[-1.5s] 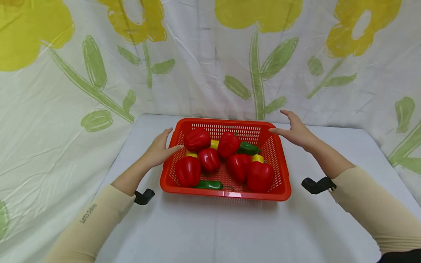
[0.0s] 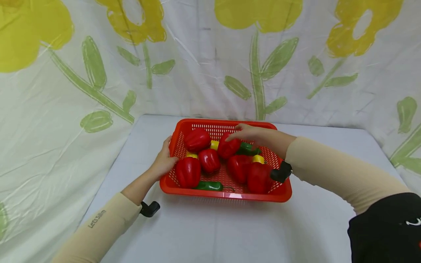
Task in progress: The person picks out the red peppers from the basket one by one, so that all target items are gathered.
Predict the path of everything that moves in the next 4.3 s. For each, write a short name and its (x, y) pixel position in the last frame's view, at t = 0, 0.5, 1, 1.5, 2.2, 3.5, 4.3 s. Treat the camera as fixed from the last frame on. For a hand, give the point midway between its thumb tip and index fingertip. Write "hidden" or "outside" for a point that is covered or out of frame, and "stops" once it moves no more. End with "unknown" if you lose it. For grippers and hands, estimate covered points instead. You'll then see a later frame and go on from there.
red bell pepper: (228, 145) (228, 145) (226, 145) (226, 145) (225, 145) (227, 140) (246, 128)
right hand: (228, 134) (218, 137) (213, 139) (212, 141) (211, 140) (216, 134) (239, 120)

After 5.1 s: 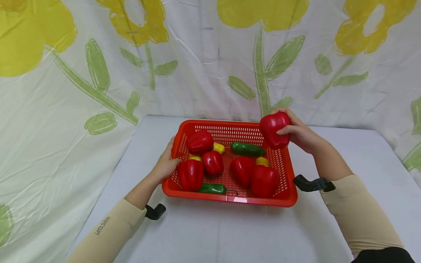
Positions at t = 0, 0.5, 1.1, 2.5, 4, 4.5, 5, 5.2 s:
red bell pepper: (275, 130) (296, 128) (304, 130) (293, 144) stops
right hand: (272, 122) (294, 121) (302, 122) (291, 136) (302, 124) (299, 117) (298, 110) (293, 108)

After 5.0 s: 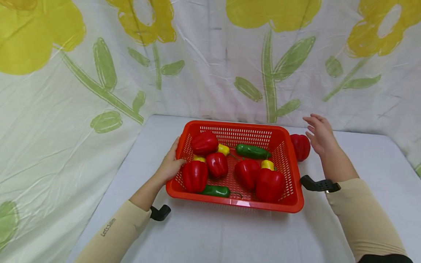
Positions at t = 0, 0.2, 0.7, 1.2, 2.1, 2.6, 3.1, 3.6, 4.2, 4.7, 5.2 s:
right hand: (306, 113) (301, 110) (284, 107) (259, 114) (227, 122) (210, 134) (201, 136) (191, 135) stops

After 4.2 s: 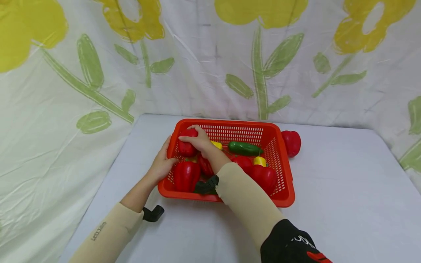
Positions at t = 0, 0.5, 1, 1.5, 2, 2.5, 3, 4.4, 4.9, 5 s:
red bell pepper: (189, 143) (189, 143) (192, 141) (197, 139) (212, 137) (222, 140) (234, 143) (278, 145) (296, 137) (300, 136)
right hand: (181, 134) (179, 134) (182, 131) (187, 129) (202, 128) (211, 130) (223, 133) (271, 135) (291, 127) (295, 125)

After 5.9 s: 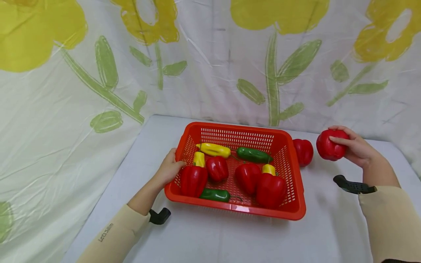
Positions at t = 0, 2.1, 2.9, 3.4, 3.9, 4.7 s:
red bell pepper: (332, 145) hidden (326, 154) stops

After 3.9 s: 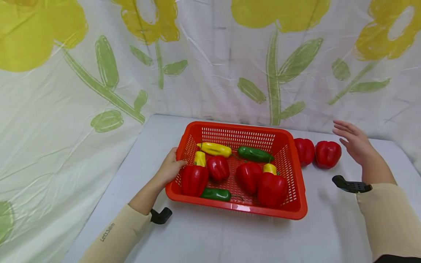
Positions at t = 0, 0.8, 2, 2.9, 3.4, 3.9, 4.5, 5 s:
right hand: (332, 123) (305, 125) (262, 134) (226, 150) (216, 157) (204, 166) (203, 171) (204, 170)

